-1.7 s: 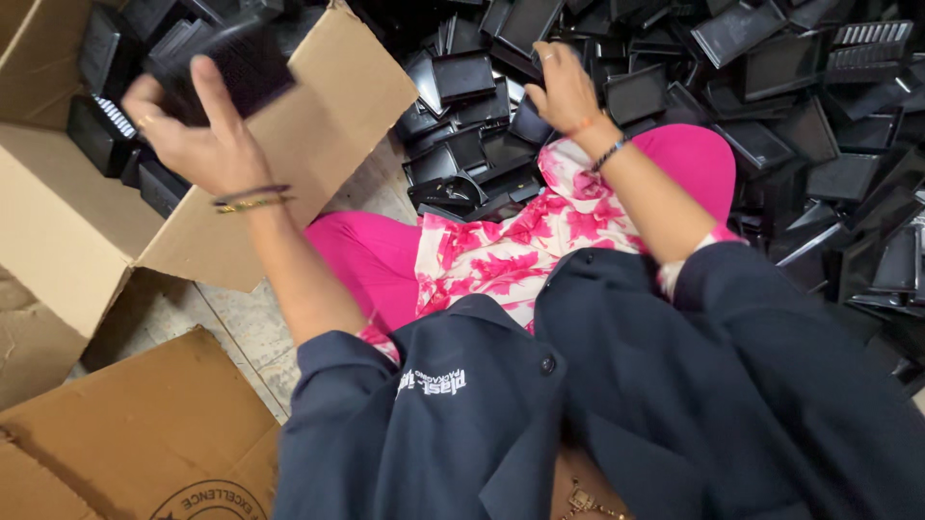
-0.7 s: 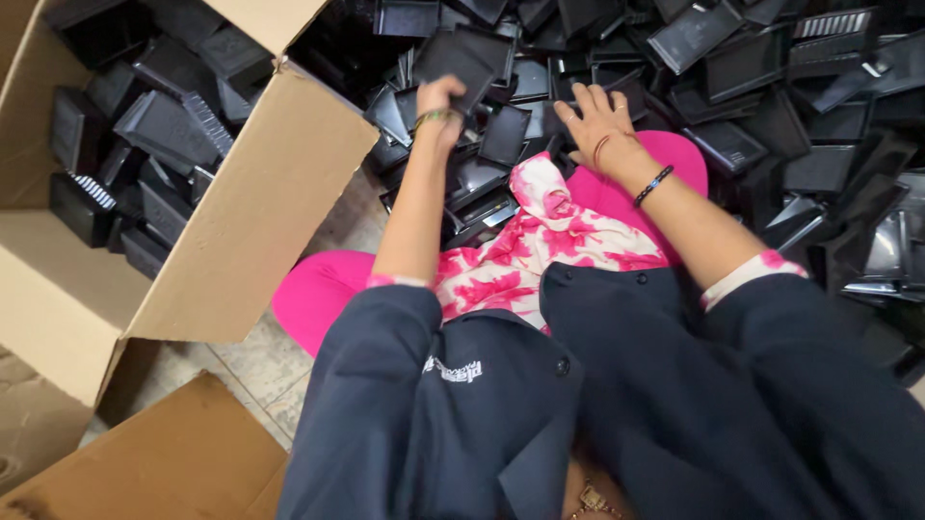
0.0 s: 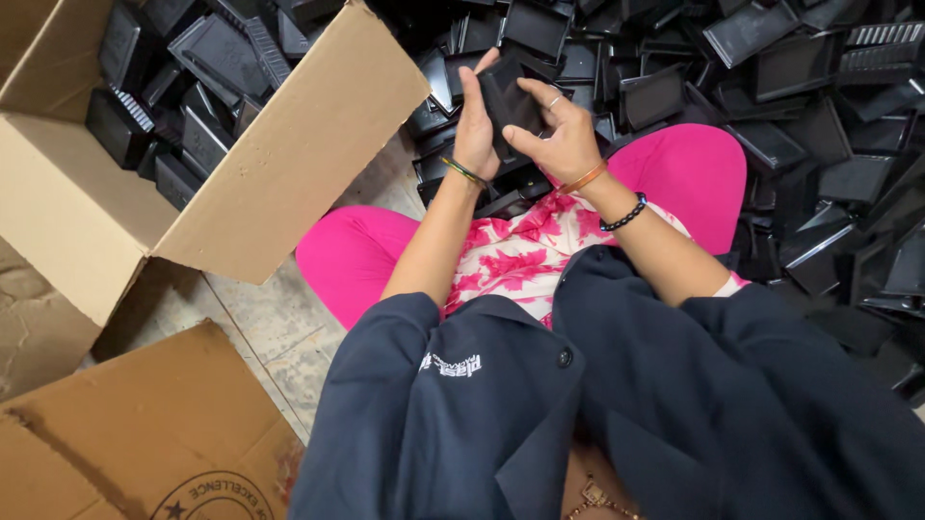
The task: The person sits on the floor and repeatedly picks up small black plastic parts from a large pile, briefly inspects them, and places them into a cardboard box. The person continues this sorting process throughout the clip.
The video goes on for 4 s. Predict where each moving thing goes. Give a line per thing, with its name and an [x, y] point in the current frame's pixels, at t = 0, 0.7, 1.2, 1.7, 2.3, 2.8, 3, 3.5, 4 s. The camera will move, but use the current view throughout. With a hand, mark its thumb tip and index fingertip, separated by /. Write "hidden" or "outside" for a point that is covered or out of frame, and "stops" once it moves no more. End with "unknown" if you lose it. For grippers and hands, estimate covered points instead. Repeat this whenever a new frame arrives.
black plastic case: [507, 100] [419, 108] [264, 65] [264, 65] [264, 65] [264, 65] [264, 65] hidden hidden
black plastic case: hidden hidden hidden outside [499, 125] [511, 117] [499, 117] [322, 52] hidden
black plastic lid: hidden hidden hidden [574, 74] [567, 105] [518, 120] hidden hidden hidden
left hand: [463, 74]/[498, 50] [419, 103]/[392, 89] [489, 37]/outside outside [474, 79]/[507, 70] [475, 87]/[500, 69] [499, 101]/[486, 70] [342, 45]/outside [495, 67]/[497, 23]
right hand: [509, 135]/[519, 84] [491, 113]/[494, 91] [521, 22]/[526, 19] [565, 69]/[581, 39] [556, 124]/[574, 91] [505, 154]/[514, 115] [507, 152]/[511, 114] [477, 51]/[485, 22] unknown

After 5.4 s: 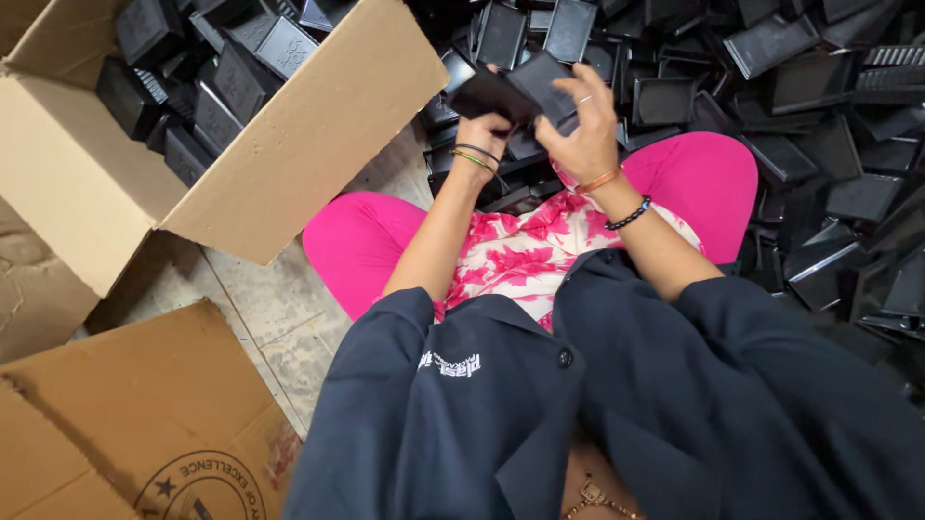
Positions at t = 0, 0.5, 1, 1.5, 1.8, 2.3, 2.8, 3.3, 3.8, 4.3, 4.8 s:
black plastic case: [488, 95] [509, 101] [514, 118] [526, 131] [467, 112] hidden hidden hidden hidden hidden hidden
black plastic case: hidden hidden hidden hidden hidden hidden hidden outside [545, 71] [538, 96] [341, 14]
left hand: [503, 112]/[496, 60] [522, 130]/[520, 90] [477, 89]/[509, 80] [486, 96]/[505, 106] [453, 101]/[419, 98] [494, 56]/[478, 18] outside outside [506, 31]/[547, 23] [537, 99]/[513, 71] [362, 38]/[317, 2]
right hand: [545, 119]/[562, 85] [530, 143]/[548, 98] [523, 145]/[529, 111] [526, 156]/[539, 126] [520, 122]/[523, 99] [562, 49]/[568, 21] [579, 106]/[608, 71] [613, 72]/[627, 36] [564, 89]/[581, 45] [538, 134]/[565, 75] [499, 76]/[497, 21]

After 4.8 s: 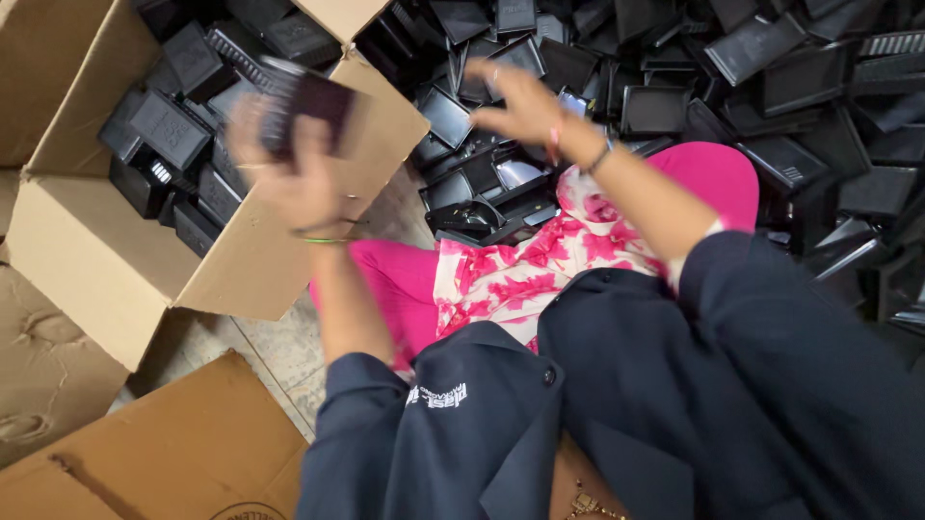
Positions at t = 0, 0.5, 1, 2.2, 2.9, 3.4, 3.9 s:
black plastic case: hidden [480, 62] [499, 63] [484, 146] [217, 122] hidden hidden
black plastic lid: hidden [518, 61] [590, 122] [497, 144] hidden hidden hidden
black plastic lid: hidden hidden hidden hidden [547, 66] [551, 66] [554, 85]
left hand: [330, 124]/[282, 102] [490, 70]/[460, 31] [517, 75]/[474, 52] [448, 125]/[473, 108] [250, 136]/[202, 145] [516, 29]/outside outside
right hand: [474, 126]/[465, 75] [510, 93]/[491, 33] [591, 150]/[606, 109] [488, 183]/[494, 140] [529, 73]/[539, 35] [559, 76]/[560, 64] [572, 87]/[560, 68]

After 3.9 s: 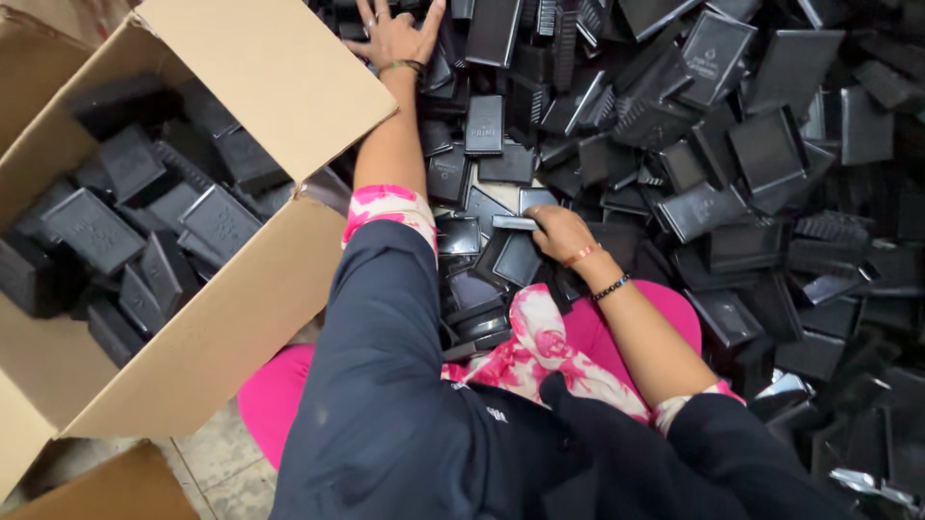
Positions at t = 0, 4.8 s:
left hand: [449, 2]/[415, 26] outside/[556, 5]
right hand: [532, 227]/[521, 207] [622, 34]/[628, 28]

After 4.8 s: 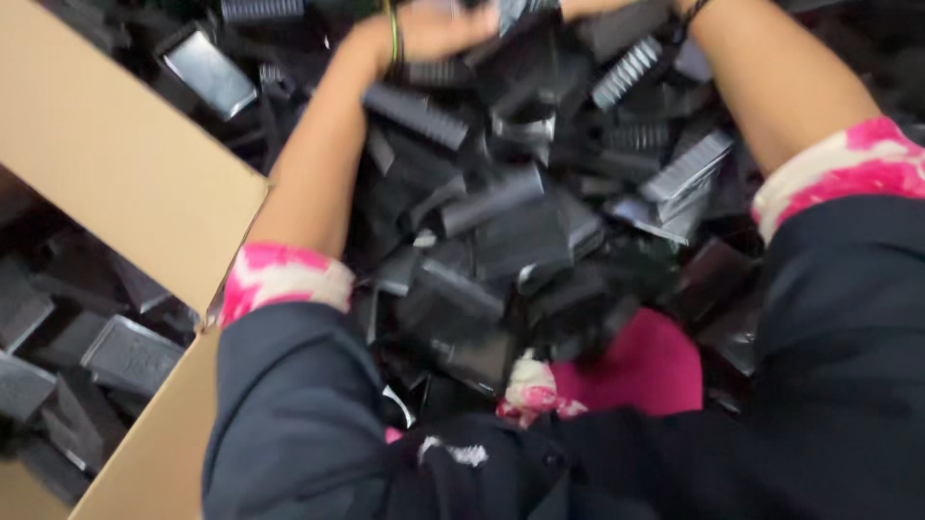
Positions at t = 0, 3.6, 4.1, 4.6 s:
black plastic case: hidden hidden [367, 443] [399, 457]
left hand: [508, 17]/[481, 32] [403, 416]/[359, 398] [360, 505]/[347, 444] [309, 491]/[379, 448]
right hand: [561, 73]/[569, 56] [538, 401]/[561, 378] [511, 429]/[526, 413] [497, 443]/[527, 420]

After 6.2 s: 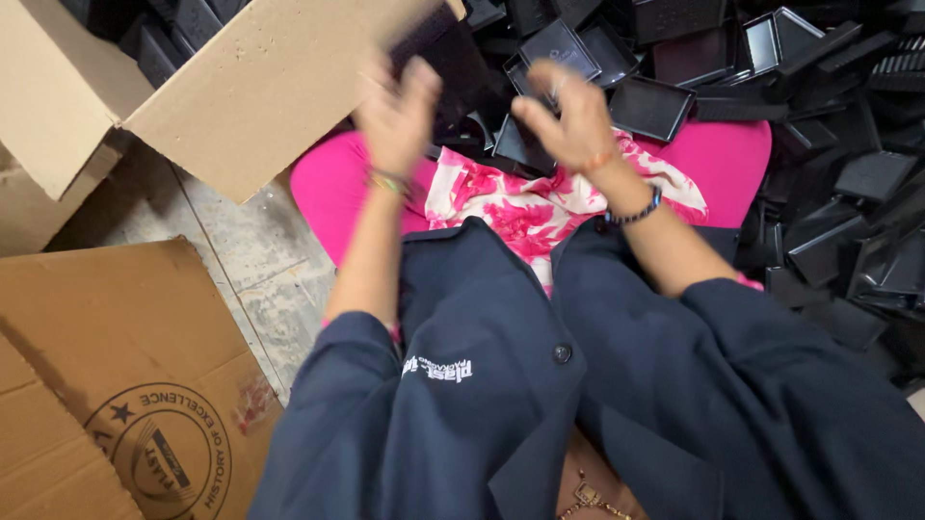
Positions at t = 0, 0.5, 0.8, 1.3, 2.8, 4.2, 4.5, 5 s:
black plastic case: [561, 55] [540, 65] [529, 107] [503, 118] hidden hidden hidden hidden
black plastic case: hidden hidden hidden hidden hidden [547, 117] [490, 105] [505, 101]
black plastic lid: hidden hidden hidden hidden hidden [601, 67] [595, 60] [519, 95]
left hand: [422, 64]/[376, 38] [532, 85]/[528, 94] [499, 74]/[523, 84] [453, 96]/[480, 72] [344, 6]/outside [540, 110]/[520, 100] [455, 106]/[477, 62] [446, 63]/[504, 61]
right hand: [521, 109]/[536, 74] [534, 105]/[554, 51] [528, 126]/[547, 74] [499, 153]/[505, 101] [460, 134]/[423, 89] [621, 64]/[619, 50] [578, 95]/[613, 46] [513, 128]/[517, 88]

